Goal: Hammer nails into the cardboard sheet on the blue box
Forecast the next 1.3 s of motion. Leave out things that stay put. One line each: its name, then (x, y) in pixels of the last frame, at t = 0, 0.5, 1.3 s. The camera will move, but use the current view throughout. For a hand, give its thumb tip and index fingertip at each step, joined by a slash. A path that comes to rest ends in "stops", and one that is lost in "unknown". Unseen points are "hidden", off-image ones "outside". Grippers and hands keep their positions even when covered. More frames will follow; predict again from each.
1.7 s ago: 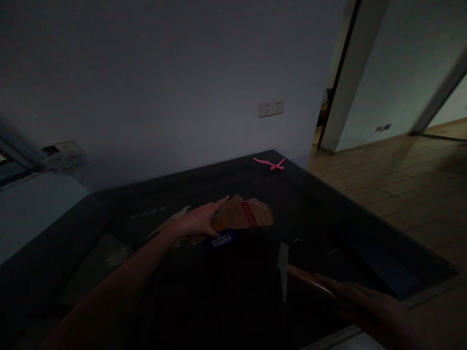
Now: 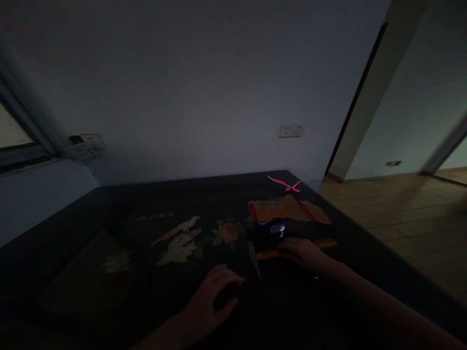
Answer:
left hand: (234, 297)/(242, 280) (233, 349)/(243, 340) (230, 347)/(242, 343)

